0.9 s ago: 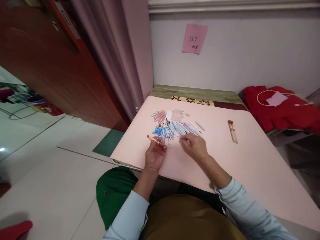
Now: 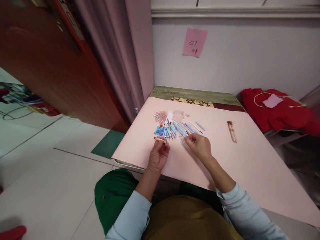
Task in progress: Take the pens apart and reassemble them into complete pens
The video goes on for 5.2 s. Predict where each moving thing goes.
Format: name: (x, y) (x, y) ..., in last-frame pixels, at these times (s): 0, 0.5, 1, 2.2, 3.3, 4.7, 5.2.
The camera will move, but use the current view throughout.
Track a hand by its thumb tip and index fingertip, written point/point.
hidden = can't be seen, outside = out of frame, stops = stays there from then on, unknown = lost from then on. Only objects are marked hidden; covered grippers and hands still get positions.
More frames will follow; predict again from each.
beige upper pen barrel with brown band: (159, 139) (174, 146) (179, 147) (172, 136) stops
small translucent pen clicker part: (185, 138) (184, 152) (188, 148) hidden hidden hidden hidden
left hand: (163, 140)/(162, 139) (179, 146)/(179, 146) (180, 147)/(180, 147) (172, 136)/(173, 137) (169, 139)/(171, 138) stops
right hand: (186, 139)/(187, 142) (185, 152)/(187, 157) (190, 146)/(193, 151) (185, 135)/(186, 137) (187, 137)/(186, 137) (186, 133)/(186, 135) (187, 131)/(187, 133)

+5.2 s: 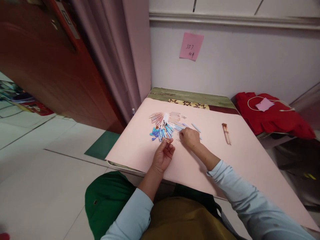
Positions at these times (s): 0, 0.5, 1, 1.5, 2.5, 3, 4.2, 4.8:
right hand: (182, 133)/(182, 135) (178, 134)/(179, 135) (181, 131)/(180, 133) (173, 142)/(172, 142) (193, 138)/(191, 140) (186, 135)/(186, 138) (166, 145)/(171, 145) (195, 137)/(194, 139)

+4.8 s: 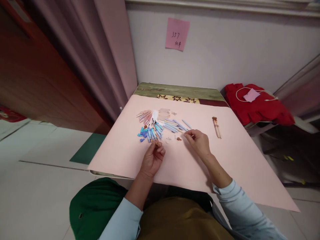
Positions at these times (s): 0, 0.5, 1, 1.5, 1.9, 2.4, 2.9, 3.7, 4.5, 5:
beige upper pen barrel with brown band: (155, 142) (156, 141) (155, 137) (156, 135) (153, 138) (153, 137) (153, 136) (152, 137) (155, 139) (155, 137)
beige lower pen barrel: hidden hidden hidden hidden hidden hidden (173, 126) (175, 146) (170, 147) (172, 146)
left hand: (156, 141)/(156, 143) (156, 141)/(157, 140) (154, 135)/(156, 134) (156, 135)/(157, 134) (157, 137)/(158, 137) (155, 136)/(156, 136) (154, 136)/(155, 136) (154, 137)/(155, 137) (157, 139)/(159, 138) (156, 137)/(158, 138)
right hand: (186, 135)/(185, 137) (191, 125)/(189, 125) (183, 125)/(181, 126) (179, 125)/(179, 127) (181, 127)/(180, 129) (175, 130)/(174, 131) (174, 123)/(175, 125) (181, 150)/(179, 149) (173, 152)/(174, 149) (177, 152)/(177, 151)

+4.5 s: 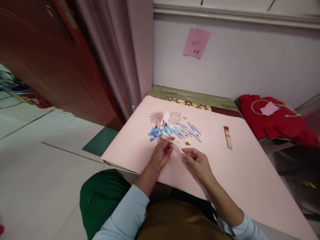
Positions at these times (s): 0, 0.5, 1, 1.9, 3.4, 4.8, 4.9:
beige upper pen barrel with brown band: (166, 139) (166, 137) (166, 139) (167, 139) (170, 139) (203, 127) (197, 132)
beige lower pen barrel: (179, 149) (182, 148) (180, 149) (179, 147) (177, 149) (207, 136) (203, 138)
brown pen topper: (188, 143) (188, 143) (188, 143) (188, 143) (188, 143) (192, 129) (189, 128)
left hand: (168, 140)/(170, 139) (167, 138)/(168, 139) (171, 139)/(171, 140) (170, 139)/(170, 139) (175, 143)/(176, 144) (192, 131)/(190, 131) (189, 129)/(187, 129)
right hand: (183, 154)/(182, 152) (186, 155)/(186, 153) (186, 155)/(186, 152) (180, 150)/(183, 146) (179, 151)/(175, 158) (211, 138)/(206, 135) (207, 140)/(202, 137)

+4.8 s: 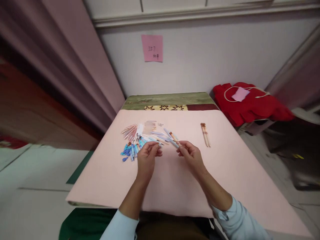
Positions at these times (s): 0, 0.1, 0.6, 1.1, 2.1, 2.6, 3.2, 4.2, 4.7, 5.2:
beige upper pen barrel with brown band: (173, 136) (168, 142) (159, 152) (160, 153) (197, 125) (202, 128) (204, 131) stops
beige lower pen barrel: (179, 145) (175, 148) (167, 156) (167, 157) (199, 139) (205, 139) (207, 142) stops
brown pen topper: (158, 143) (156, 143) (149, 150) (151, 150) (195, 119) (201, 124) (203, 126) stops
left hand: (158, 146)/(158, 145) (154, 145)/(155, 144) (146, 151)/(148, 146) (147, 151)/(149, 145) (144, 159)/(139, 149) (128, 165)/(121, 156) (129, 162)/(124, 155) (124, 168)/(121, 162) (143, 157)/(140, 147) (144, 152)/(140, 145)
right hand: (180, 147)/(177, 144) (177, 151)/(174, 147) (170, 161)/(167, 157) (169, 161)/(166, 158) (199, 142)/(198, 140) (211, 133)/(212, 136) (212, 132)/(211, 136) (169, 136)/(170, 136) (165, 140)/(165, 139) (164, 139)/(163, 140)

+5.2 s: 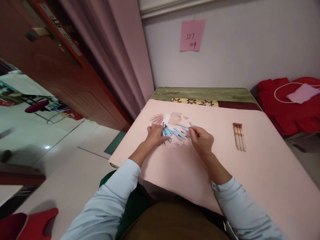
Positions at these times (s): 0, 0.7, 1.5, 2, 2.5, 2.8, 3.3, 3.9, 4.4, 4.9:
light blue upper pen barrel: hidden (156, 144) (151, 146) (152, 145) (151, 145) (153, 148) (158, 152) (163, 155) (170, 158) (177, 156)
small translucent pen clicker part: hidden hidden hidden (169, 140) (166, 143) (159, 152) (162, 154) (178, 153) (178, 157) (181, 157)
left hand: (169, 138)/(165, 131) (156, 145)/(154, 136) (150, 145)/(151, 144) (152, 145)/(152, 143) (152, 146)/(152, 145) (152, 149)/(155, 147) (157, 152)/(158, 151) (164, 154)/(164, 154) (174, 160)/(173, 157) (169, 154)/(174, 154)
right hand: (192, 129)/(190, 130) (189, 132)/(187, 131) (172, 141)/(173, 140) (170, 139)/(171, 139) (166, 145)/(167, 145) (161, 154)/(162, 155) (163, 156)/(164, 155) (177, 153)/(179, 156) (176, 160)/(181, 155) (181, 158)/(183, 156)

